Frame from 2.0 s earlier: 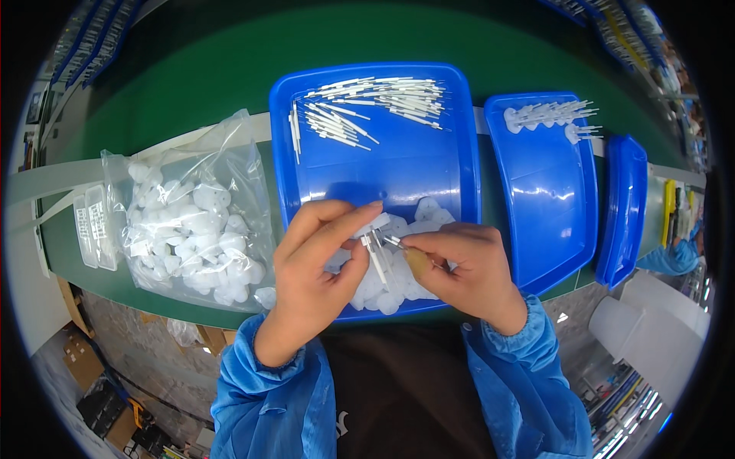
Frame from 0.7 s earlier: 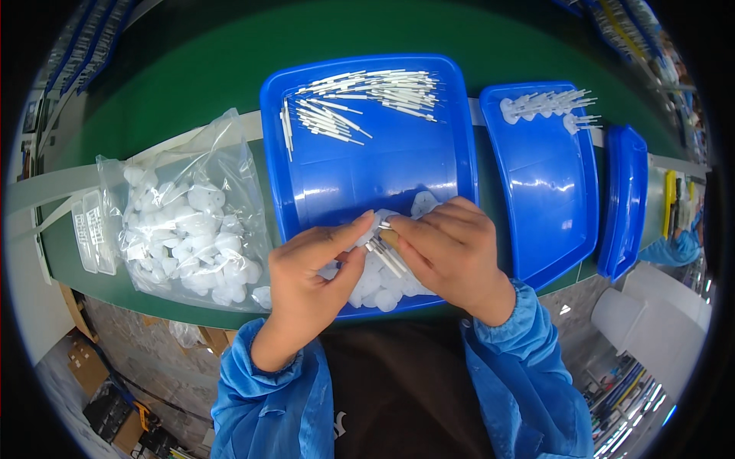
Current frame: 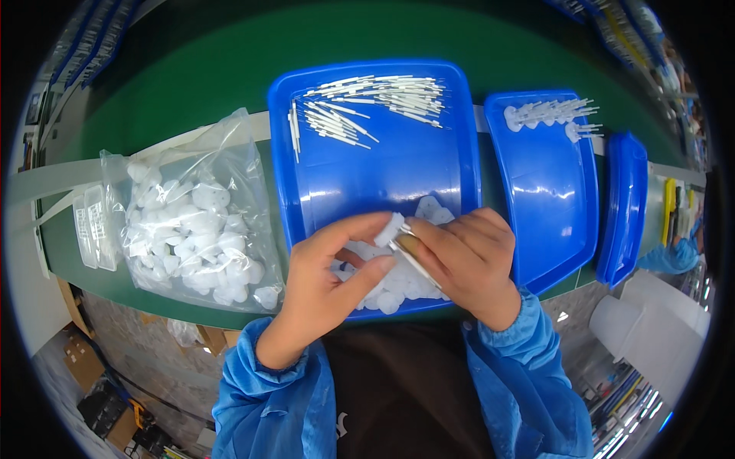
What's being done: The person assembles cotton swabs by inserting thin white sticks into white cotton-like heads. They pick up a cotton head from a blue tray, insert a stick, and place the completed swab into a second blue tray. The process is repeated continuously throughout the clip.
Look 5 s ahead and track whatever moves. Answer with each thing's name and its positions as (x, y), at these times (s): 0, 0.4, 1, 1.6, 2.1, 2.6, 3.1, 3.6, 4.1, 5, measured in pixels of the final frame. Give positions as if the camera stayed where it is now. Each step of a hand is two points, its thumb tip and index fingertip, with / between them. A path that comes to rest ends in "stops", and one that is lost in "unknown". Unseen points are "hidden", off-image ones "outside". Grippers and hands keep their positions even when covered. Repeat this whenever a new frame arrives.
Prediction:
white plastic head with pins: (390, 229) (398, 243) (414, 254) (421, 263) (419, 254) (417, 245) (415, 236) (397, 167) (392, 179) (564, 132)
left hand: (380, 257)/(383, 216) (402, 273)/(400, 221) (396, 278)/(409, 239) (408, 283)/(416, 250) (411, 288)/(421, 262) (411, 284)/(419, 262) (391, 256)/(405, 213) (370, 193)/(386, 135) (376, 181)/(389, 155) (350, 241)/(368, 219)
right hand: (415, 239)/(414, 225) (418, 261)/(421, 246) (403, 274)/(409, 237) (420, 284)/(419, 251) (414, 287)/(421, 257) (421, 277)/(428, 259) (420, 247)/(421, 228) (414, 187)/(415, 173) (413, 186)/(412, 179) (536, 170)/(539, 157)

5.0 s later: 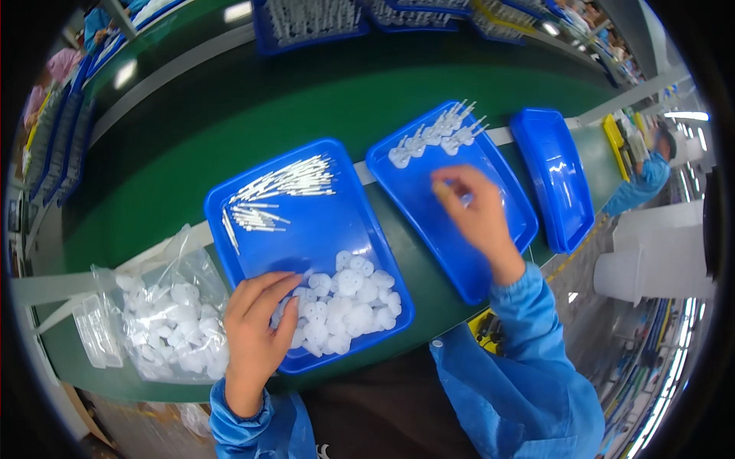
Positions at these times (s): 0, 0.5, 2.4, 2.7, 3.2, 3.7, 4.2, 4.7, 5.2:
left hand: (290, 302)/(295, 282) (311, 324)/(319, 304) (324, 326)/(329, 318) (326, 336)/(327, 324) (327, 350)/(330, 327) (330, 336)/(330, 327) (331, 351)/(336, 335) (333, 354)/(338, 344) (327, 364)/(340, 349)
right hand: (434, 192)/(434, 179) (368, 299)/(343, 296) (336, 309)/(309, 289) (334, 322)/(305, 300) (341, 339)/(304, 304) (331, 346)/(301, 304) (338, 335)/(303, 293) (338, 335)/(307, 289) (334, 349)/(299, 304)

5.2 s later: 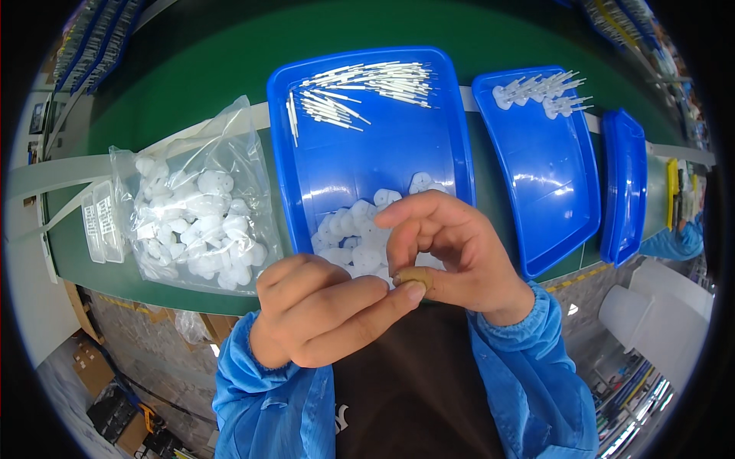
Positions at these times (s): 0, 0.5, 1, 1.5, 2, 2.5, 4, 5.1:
left hand: (378, 302)/(410, 289) (373, 302)/(406, 301) (380, 301)/(398, 315) (428, 308)/(408, 268) (446, 298)/(434, 250) (443, 281)/(440, 234) (337, 224)/(337, 184) (365, 215)/(362, 177)
right hand: (397, 287)/(375, 220) (402, 297)/(367, 234) (402, 299)/(350, 257) (395, 288)/(388, 223) (480, 275)/(376, 212) (458, 257)/(381, 209) (376, 105)/(368, 98) (403, 225)/(399, 208)

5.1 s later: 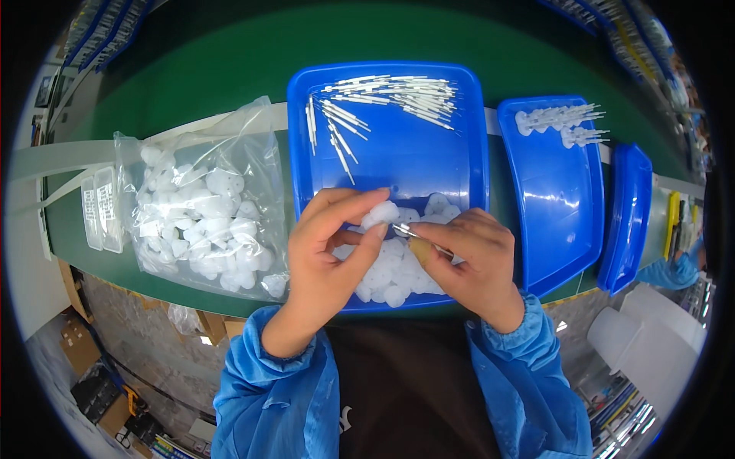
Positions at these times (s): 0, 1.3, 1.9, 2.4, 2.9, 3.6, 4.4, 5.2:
white plastic head with pins: (380, 215) (382, 226) (394, 235) (409, 243) (389, 227) (387, 216) (378, 213) (383, 221)
thin white metal-tipped stick: (423, 240) (397, 224) hidden hidden (396, 264) (404, 262) (395, 249) (398, 245)
thin white metal-tipped stick: hidden hidden hidden hidden hidden (427, 235) (408, 222) (395, 218)
left hand: (379, 231)/(381, 194) (376, 240)/(380, 210) (396, 258)/(395, 210) (391, 266)/(414, 224) (372, 245)/(389, 220) (383, 232)/(389, 193) (375, 230)/(381, 198) (374, 233)/(382, 207)
right hand: (416, 245)/(415, 229) (403, 235)/(410, 219) (420, 244)/(423, 212) (414, 252)/(419, 233) (442, 151)/(442, 138) (417, 239)/(420, 220) (420, 237)/(411, 221) (401, 230)/(405, 219)

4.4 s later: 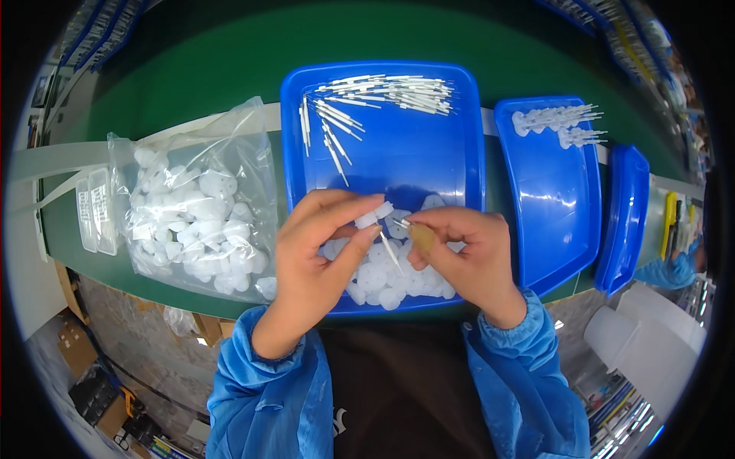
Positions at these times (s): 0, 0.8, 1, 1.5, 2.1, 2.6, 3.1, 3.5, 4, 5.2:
white plastic head with pins: (373, 215) (378, 223) (375, 228) (382, 228) (399, 253) (400, 254) (401, 256) (414, 261) (419, 262) (383, 257)
left hand: (369, 232)/(376, 199) (368, 235)/(377, 209) (367, 243)/(375, 213) (387, 248)/(381, 206) (397, 268)/(401, 235) (403, 267)/(404, 224) (399, 271)/(402, 227) (400, 270)/(411, 236) (403, 272)/(414, 237) (394, 291)/(396, 267)
right hand: (416, 239)/(407, 223) (397, 232)/(400, 220) (395, 233)/(397, 221) (402, 240)/(403, 224) (411, 263)/(410, 228) (417, 250)/(420, 240) (411, 275)/(414, 241) (416, 270)/(419, 241) (413, 278)/(419, 246) (435, 245)/(431, 228)

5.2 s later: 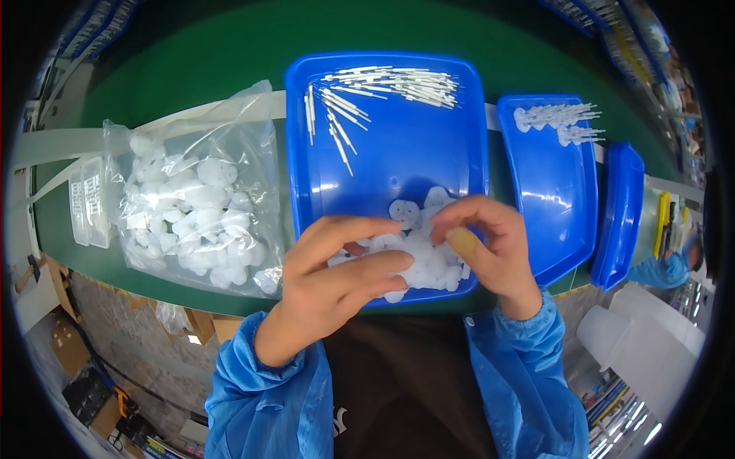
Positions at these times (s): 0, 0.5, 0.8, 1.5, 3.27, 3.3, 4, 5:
white plastic head with pins: (388, 247) (339, 254) (350, 208) (385, 214) (374, 214) (374, 214) (380, 219) (380, 224)
thin white metal-tipped stick: hidden (326, 299) (354, 247) (382, 254) (383, 252) (386, 247) (399, 252) (398, 257)
thin white metal-tipped stick: hidden (346, 294) (370, 235) (402, 255) (389, 245) (391, 244) (405, 250) (406, 258)
thin white metal-tipped stick: hidden (358, 132) (351, 123) (427, 228) (400, 223) (401, 222) (405, 230) (395, 221)
left hand: (399, 282)/(403, 257) (344, 254)/(346, 236) (341, 241)/(357, 186) (377, 237)/(392, 191) (356, 230)/(373, 195) (357, 231)/(372, 195) (369, 241)/(383, 202) (364, 242)/(383, 206)
right hand: (440, 236)/(436, 219) (383, 142)/(373, 126) (380, 137)/(369, 121) (420, 234)/(419, 216) (407, 240)/(405, 212) (408, 241)/(407, 213) (412, 250)/(412, 230) (401, 236)/(407, 219)

